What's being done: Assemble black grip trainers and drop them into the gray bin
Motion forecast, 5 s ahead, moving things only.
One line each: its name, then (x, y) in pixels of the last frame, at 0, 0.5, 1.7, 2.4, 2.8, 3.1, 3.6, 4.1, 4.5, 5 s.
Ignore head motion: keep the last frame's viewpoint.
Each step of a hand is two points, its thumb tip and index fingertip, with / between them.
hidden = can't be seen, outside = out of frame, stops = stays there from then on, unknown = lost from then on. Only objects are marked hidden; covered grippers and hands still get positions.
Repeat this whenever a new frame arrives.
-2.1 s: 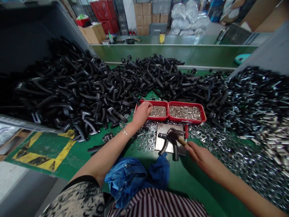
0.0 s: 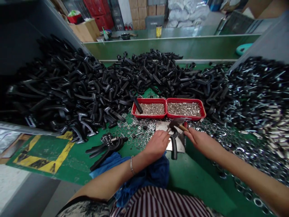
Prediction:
wooden-handled claw hammer: (184, 129) (190, 140) (193, 169) stops
black grip trainer with metal sleeve: hidden hidden (108, 117) (138, 131) (139, 126) (133, 125) (173, 126) (169, 128) (170, 129) (171, 131)
left hand: (171, 141)/(171, 138) (169, 144)/(163, 142) (114, 117)/(109, 117) (134, 130)/(138, 129) (134, 127)/(138, 126) (136, 124)/(135, 124) (187, 128)/(185, 126) (181, 130)/(179, 128) (181, 131)/(179, 129) (180, 132)/(179, 131)
right hand: (187, 131)/(189, 136) (189, 147)/(192, 147) (218, 145)/(213, 141) (205, 127)/(201, 121) (208, 125)/(204, 122) (204, 124)/(207, 123) (194, 125)/(192, 124) (185, 126)/(178, 128) (185, 131)/(182, 132) (185, 128)/(183, 128)

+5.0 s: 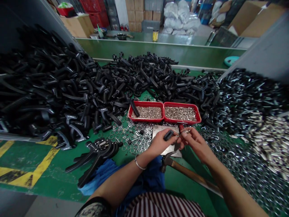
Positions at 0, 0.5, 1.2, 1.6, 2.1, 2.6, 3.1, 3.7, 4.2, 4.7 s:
black grip trainer with metal sleeve: (169, 136) (168, 134) (169, 136) (173, 134) (169, 134) (162, 130) (168, 132) (171, 139) (171, 136) (168, 139)
left hand: (178, 138)/(177, 136) (178, 135)/(176, 133) (179, 140)/(178, 138) (169, 138)/(174, 129) (171, 138)/(172, 129) (166, 122)/(167, 125) (171, 128)/(173, 132) (174, 133)/(174, 133) (174, 132)/(173, 134) (173, 127)/(172, 131)
right hand: (183, 134)/(181, 133) (184, 134)/(181, 135) (182, 135)/(183, 135) (183, 133)/(183, 131) (180, 132)/(180, 129) (195, 144)/(196, 145) (190, 137)/(190, 136) (177, 143)/(178, 140) (182, 140)/(180, 141) (229, 128)/(226, 124)

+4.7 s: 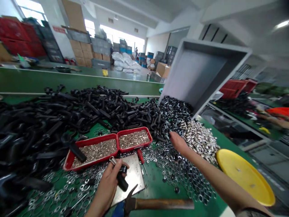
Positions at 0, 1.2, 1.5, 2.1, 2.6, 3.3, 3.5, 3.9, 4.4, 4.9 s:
wooden-handled claw hammer: (156, 204) (156, 204) (156, 204) (156, 204) (156, 204) (156, 204) (156, 204) (150, 207) (158, 197) (169, 191)
black grip trainer with metal sleeve: (121, 177) (124, 180) (125, 181) (119, 188) (119, 186) (117, 201) (121, 194) (131, 176) (123, 180) (123, 180)
left hand: (122, 160)/(125, 164) (128, 164)/(126, 162) (127, 172)/(126, 171) (120, 179)/(121, 178) (116, 180)/(118, 177) (118, 185)/(121, 186) (120, 181)/(122, 180) (134, 175)/(132, 173) (128, 140)/(129, 143) (127, 138)/(125, 139)
right hand: (169, 139)/(166, 137) (130, 176)/(135, 172) (134, 167)/(131, 188) (127, 185)/(125, 196) (122, 197)/(124, 191) (123, 194)/(122, 208) (124, 199)/(127, 204) (142, 214)/(141, 194) (158, 206)/(156, 197) (160, 181)/(162, 179)

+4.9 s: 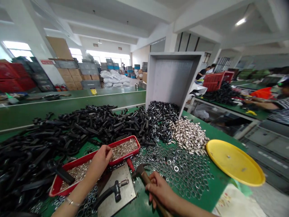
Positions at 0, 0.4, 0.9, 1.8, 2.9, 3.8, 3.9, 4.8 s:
wooden-handled claw hammer: (153, 192) (136, 205) (127, 200) (124, 176) (123, 189) stops
black grip trainer with metal sleeve: (112, 191) (112, 191) (114, 191) (111, 192) (119, 205) (118, 197) stops
black plastic hooked handle: (63, 175) (63, 175) (63, 175) (63, 175) (73, 151) (114, 197) (114, 196) (118, 193)
left hand: (111, 150)/(110, 151) (88, 182)/(87, 184) (114, 179)/(111, 185) (119, 198)/(110, 180) (76, 155)/(73, 156) (109, 181)/(117, 188) (109, 181)/(117, 184) (120, 212)/(114, 192)
right hand: (145, 185)/(149, 182) (141, 190)/(141, 186) (135, 183)/(135, 187) (132, 175)/(133, 169) (116, 184)/(114, 189) (114, 181)/(120, 184) (114, 180)/(120, 184) (113, 196)/(114, 196)

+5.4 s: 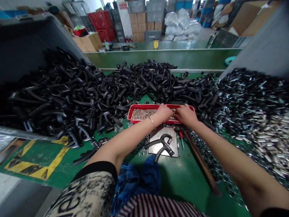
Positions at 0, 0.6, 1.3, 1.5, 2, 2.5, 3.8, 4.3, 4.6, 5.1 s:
wooden-handled claw hammer: (200, 158) (200, 158) (200, 158) (185, 135) (192, 147) (177, 153) (196, 149) stops
black plastic hooked handle: (160, 150) (160, 150) (159, 153) (160, 152) (166, 138) (164, 138) (168, 148) (168, 148) (168, 149) (166, 150)
red-handled screwdriver: (181, 136) (181, 136) (181, 136) (181, 136) (181, 136) (181, 136) (178, 132) (181, 127) (174, 129) (167, 133)
left hand: (170, 113)/(168, 115) (170, 123)/(171, 124) (165, 141)/(163, 141) (165, 142)/(164, 142) (165, 152)/(167, 143) (165, 150)/(161, 132) (161, 143)/(161, 135) (161, 143)/(160, 135) (161, 142)/(160, 135) (161, 145)/(160, 135)
right hand: (175, 114)/(177, 114) (178, 113)/(178, 113) (171, 136)/(172, 137) (176, 138)/(177, 137) (188, 145)/(187, 141) (180, 151)/(182, 154) (176, 132)/(180, 127) (176, 128)/(177, 127) (169, 129)/(171, 130) (162, 133)/(166, 132)

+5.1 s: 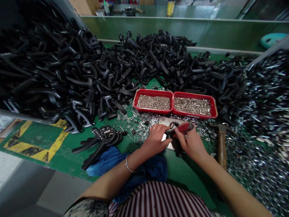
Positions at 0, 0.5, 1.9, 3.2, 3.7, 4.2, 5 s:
red-handled screwdriver: (182, 128) (189, 125) (189, 126) hidden hidden (201, 134) (201, 134)
left hand: (172, 140)/(171, 129) (171, 140)/(170, 129) (171, 140)/(170, 129) (146, 100)/(146, 102) (150, 99)/(150, 99) (175, 133)/(172, 132) (172, 132)/(174, 130)
right hand: (175, 128)/(179, 127) (186, 125)/(188, 126) (185, 126)/(186, 127) (163, 104)/(164, 106) (169, 101)/(166, 101) (189, 138)/(188, 135) (200, 144)/(198, 143)

